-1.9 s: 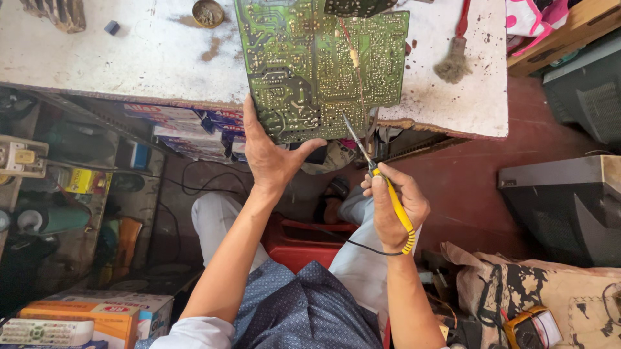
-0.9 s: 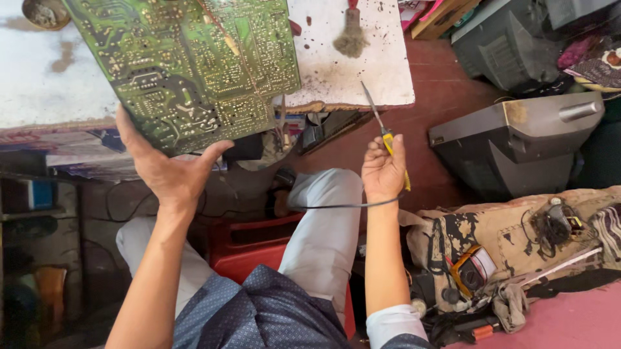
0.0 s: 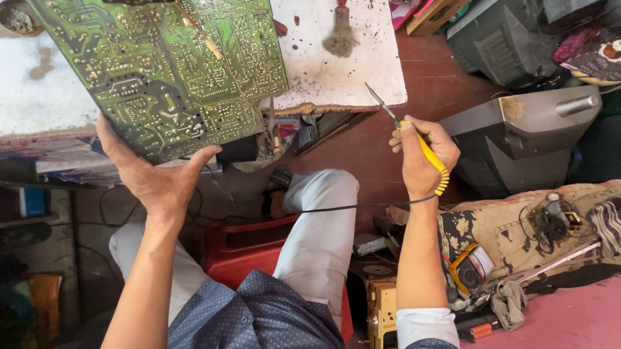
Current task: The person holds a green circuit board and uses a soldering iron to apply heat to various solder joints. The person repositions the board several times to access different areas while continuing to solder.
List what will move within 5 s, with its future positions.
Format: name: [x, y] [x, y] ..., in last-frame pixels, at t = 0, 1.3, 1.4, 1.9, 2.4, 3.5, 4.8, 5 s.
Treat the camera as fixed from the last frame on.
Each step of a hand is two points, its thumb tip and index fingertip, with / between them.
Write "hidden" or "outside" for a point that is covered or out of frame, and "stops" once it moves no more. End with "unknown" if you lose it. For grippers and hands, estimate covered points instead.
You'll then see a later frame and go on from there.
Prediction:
yellow soldering iron: [405, 128] [392, 121] [391, 120] [391, 122] [376, 117] [406, 119] [396, 138] [395, 137]
right hand: [408, 122]/[406, 120] [394, 117]/[393, 114] [392, 115]/[392, 112] [392, 118]/[392, 115] [377, 113]/[376, 109] [411, 111]/[408, 113] [400, 131]/[399, 131] [399, 131]/[397, 131]

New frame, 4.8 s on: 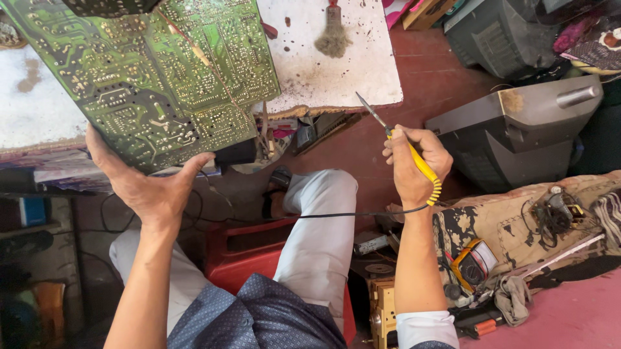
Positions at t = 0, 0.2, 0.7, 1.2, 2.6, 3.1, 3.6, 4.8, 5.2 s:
large green circuit board: [155, 65] [155, 65] [156, 65] [157, 66] [157, 69] [166, 66] [165, 65] [205, 52] [224, 50]
yellow soldering iron: [394, 137] [393, 136] [386, 132] [391, 130] [406, 120] [408, 154] [428, 168] [368, 166] [313, 112]
left hand: [208, 160]/[89, 135] [208, 160]/[90, 135] [208, 160]/[90, 135] [209, 160]/[90, 136] [208, 161]/[91, 137] [214, 158]/[97, 134] [213, 158]/[94, 133] [244, 146]/[127, 122] [251, 143]/[140, 115]
right hand: [398, 130]/[397, 130] [397, 130]/[395, 130] [391, 129]/[390, 127] [395, 126]/[394, 128] [414, 114]/[411, 111] [427, 152]/[413, 150] [446, 170]/[433, 174] [368, 190]/[358, 170] [270, 124]/[291, 112]

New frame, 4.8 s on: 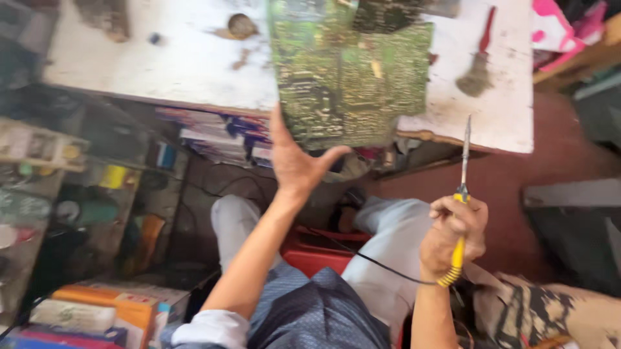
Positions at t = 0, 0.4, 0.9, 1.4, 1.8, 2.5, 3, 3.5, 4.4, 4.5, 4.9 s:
large green circuit board: [349, 66] [364, 68] [368, 66] [371, 64] [374, 61] stops
yellow soldering iron: [461, 201] [418, 139] [425, 139] [424, 169] [380, 118] [378, 103] [377, 103] [375, 105] [374, 95] [381, 92] [376, 101]
left hand: [347, 150]/[273, 104] [354, 149]/[284, 101] [317, 77]/[303, 52] [319, 76]/[310, 54] [321, 77]/[314, 53] [326, 78]/[319, 51] stops
right hand: [455, 222]/[449, 202] [374, 139]/[398, 133] [377, 138]/[407, 132] [408, 187]/[408, 163] [393, 114]/[384, 105] [390, 96]/[381, 94] [390, 98]/[381, 96] [389, 99]/[379, 96] [378, 96]/[377, 83] [387, 92]/[384, 83] [386, 95]/[379, 89]

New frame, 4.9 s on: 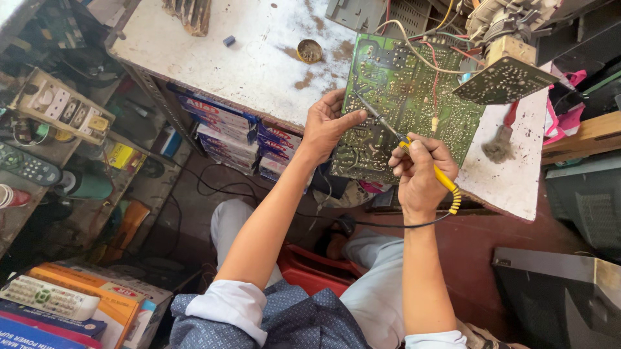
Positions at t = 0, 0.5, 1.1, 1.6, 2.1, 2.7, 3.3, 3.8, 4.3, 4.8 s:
yellow soldering iron: [407, 146] [407, 147] [402, 147] [401, 147] [404, 146] [404, 144] [399, 143] [394, 142] [388, 142] [384, 142]
right hand: [418, 144]/[412, 137] [418, 145]/[413, 138] [415, 145]/[409, 140] [415, 144]/[408, 139] [417, 144]/[409, 141] [416, 142]/[410, 135] [401, 146]/[403, 135] [396, 145]/[399, 132] [389, 146]/[391, 132] [384, 145]/[385, 132]

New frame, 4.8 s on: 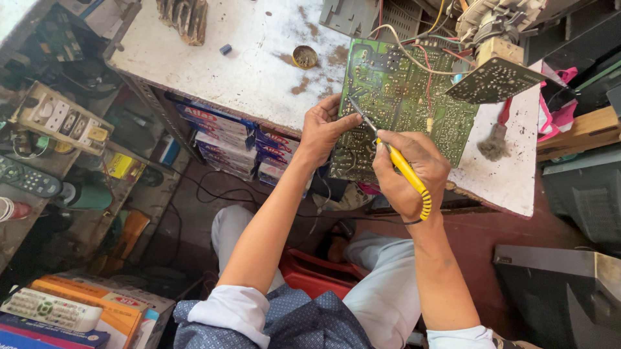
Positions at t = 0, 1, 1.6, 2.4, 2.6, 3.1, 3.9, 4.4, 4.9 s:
yellow soldering iron: [382, 142] [410, 131] [423, 116] [421, 127] [400, 145] [386, 147] [361, 152] [353, 153] [377, 146]
right hand: [382, 145]/[383, 133] [419, 130]/[412, 123] [437, 109]/[426, 108] [430, 126]/[422, 120] [405, 148]/[405, 137] [389, 148]/[391, 138] [357, 158]/[364, 142] [349, 155]/[356, 145] [383, 142]/[385, 140]

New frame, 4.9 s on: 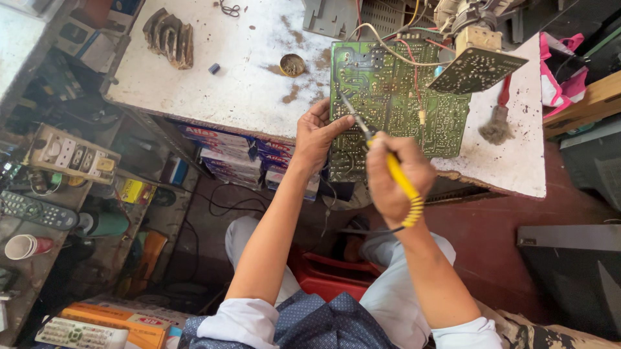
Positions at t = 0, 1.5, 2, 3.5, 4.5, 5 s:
large green circuit board: [398, 111] [407, 105] [411, 105] [403, 111] [399, 114] [396, 115]
yellow soldering iron: [374, 144] [429, 98] [425, 134] [363, 154] [345, 158] [343, 155]
right hand: [378, 140]/[381, 137] [442, 88]/[437, 89] [438, 127]/[431, 125] [360, 160]/[364, 148] [340, 162]/[346, 153] [339, 159]/[346, 152]

